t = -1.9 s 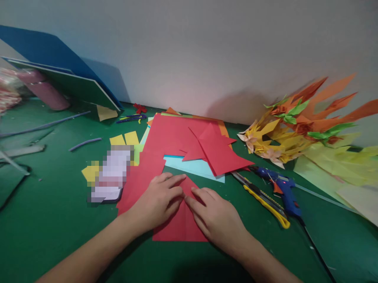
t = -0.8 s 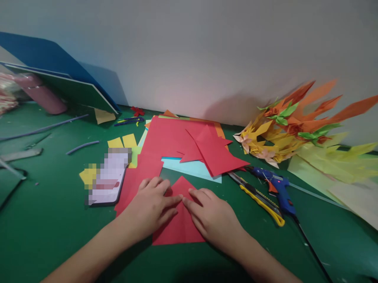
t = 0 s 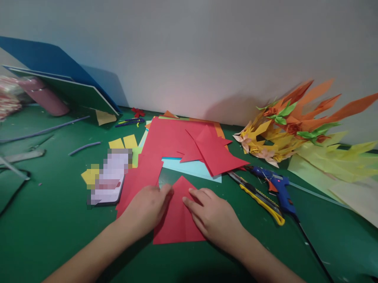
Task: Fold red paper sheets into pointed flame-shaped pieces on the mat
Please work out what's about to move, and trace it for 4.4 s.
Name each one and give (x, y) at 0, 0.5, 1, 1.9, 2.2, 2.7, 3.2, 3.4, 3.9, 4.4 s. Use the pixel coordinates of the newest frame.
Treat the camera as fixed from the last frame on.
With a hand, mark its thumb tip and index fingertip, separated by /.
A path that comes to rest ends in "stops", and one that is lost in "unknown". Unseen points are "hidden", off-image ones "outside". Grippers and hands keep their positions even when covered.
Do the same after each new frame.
left hand: (167, 193)/(169, 196) (159, 192)/(159, 199) (163, 195)/(180, 190) (171, 195)/(182, 189) (172, 197)/(186, 190) (170, 199)/(189, 192) (169, 200)/(189, 191) stops
right hand: (192, 208)/(183, 199) (192, 208)/(182, 199) (190, 205)/(184, 199) (191, 199)/(188, 189) (203, 189)/(194, 181) (204, 185)/(199, 175) (203, 187)/(193, 188) (202, 188)/(193, 189) (201, 189)/(194, 191) (200, 190)/(194, 191)

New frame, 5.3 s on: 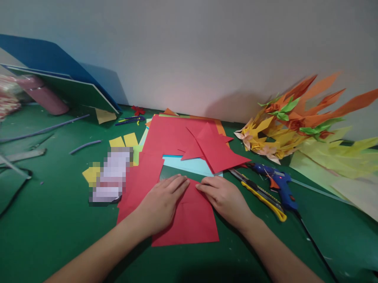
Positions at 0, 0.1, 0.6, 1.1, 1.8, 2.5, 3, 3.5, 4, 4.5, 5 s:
left hand: (173, 198)/(191, 183) (173, 197)/(190, 183) (170, 196)/(189, 182) (172, 196)/(191, 183) (173, 196)/(189, 180) (172, 196)/(189, 180) (173, 197)/(189, 181) (173, 198)/(190, 182) (172, 198)/(189, 186) (171, 198)/(188, 186) (170, 194)/(182, 185)
right hand: (200, 188)/(194, 190) (200, 188)/(194, 190) (200, 189)/(195, 189) (200, 188)/(195, 189) (205, 188)/(193, 183) (200, 188)/(192, 181) (198, 185)/(195, 179) (199, 186)/(198, 184) (200, 189)/(195, 190) (190, 197)/(188, 199) (194, 194)/(187, 199)

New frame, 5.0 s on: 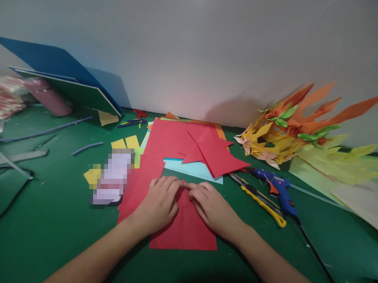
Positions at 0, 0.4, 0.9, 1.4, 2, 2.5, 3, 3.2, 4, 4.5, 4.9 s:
left hand: (171, 197)/(183, 188) (173, 190)/(178, 187) (167, 182)/(168, 175) (166, 183)/(169, 178) (167, 184)/(169, 182) (171, 186)/(172, 195) (170, 189)/(175, 197) (170, 190)/(173, 197) (169, 190)/(174, 198) (168, 190)/(173, 198) (166, 191)/(178, 194)
right hand: (195, 198)/(188, 202) (196, 198)/(185, 197) (199, 201)/(185, 192) (200, 201)/(188, 184) stops

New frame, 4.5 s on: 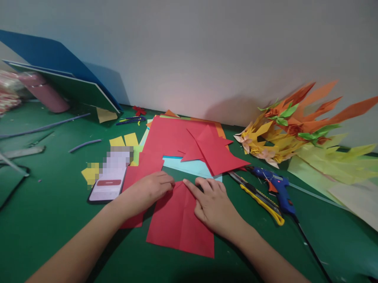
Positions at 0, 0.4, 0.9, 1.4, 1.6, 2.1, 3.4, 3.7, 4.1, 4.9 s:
small creased red paper square: (182, 216) (182, 216) (183, 216) (183, 216) (183, 216) (183, 216) (184, 217) (186, 220) (189, 227) (183, 179)
left hand: (167, 188)/(171, 196) (165, 189)/(177, 192) (166, 188)/(180, 183) (162, 188)/(169, 192) (163, 188)/(166, 195) (169, 186)/(164, 187) (171, 193)/(182, 193) (173, 195)/(183, 191) (182, 210)/(178, 210) (172, 191)/(171, 186)
right hand: (199, 199)/(184, 181) (199, 199)/(184, 181) (199, 199)/(184, 181) (199, 200)/(184, 181) (199, 200)/(184, 181) (198, 200)/(185, 181) (200, 198)/(190, 185) (199, 197)/(187, 189) (196, 197)/(185, 193) (182, 209)/(180, 195)

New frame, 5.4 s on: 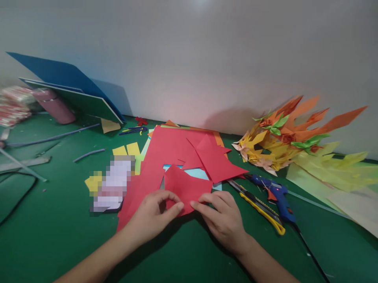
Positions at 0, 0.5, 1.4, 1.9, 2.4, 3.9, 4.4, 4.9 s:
small creased red paper square: (185, 191) (178, 194) (178, 198) (178, 199) (179, 201) (182, 211) stops
left hand: (181, 203)/(180, 207) (174, 211)/(182, 210) (178, 227)/(172, 215) (178, 225)/(184, 203) (178, 231)/(185, 198) (193, 226)/(181, 189) stops
right hand: (201, 205)/(191, 204) (202, 202)/(189, 204) (195, 218)/(179, 223) (204, 195)/(192, 186) (196, 193)/(192, 175) (190, 203)/(182, 202) (189, 205)/(181, 205) (188, 208)/(180, 206)

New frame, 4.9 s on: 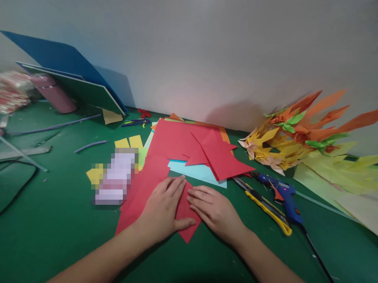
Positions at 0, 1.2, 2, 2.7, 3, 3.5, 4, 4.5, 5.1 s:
left hand: (196, 223)/(185, 184) (195, 222)/(188, 189) (194, 223)/(186, 189) (190, 221)/(186, 203) (190, 221)/(186, 201) (190, 221)/(185, 202) (190, 221)/(185, 202) (192, 220)/(186, 202) (174, 186)/(168, 171)
right hand: (192, 204)/(183, 202) (192, 205)/(183, 201) (193, 204)/(184, 201) (195, 195)/(189, 197) (198, 195)/(190, 194) (211, 196)/(205, 204) (211, 197)/(202, 202) (209, 196)/(199, 195) (195, 210)/(182, 206)

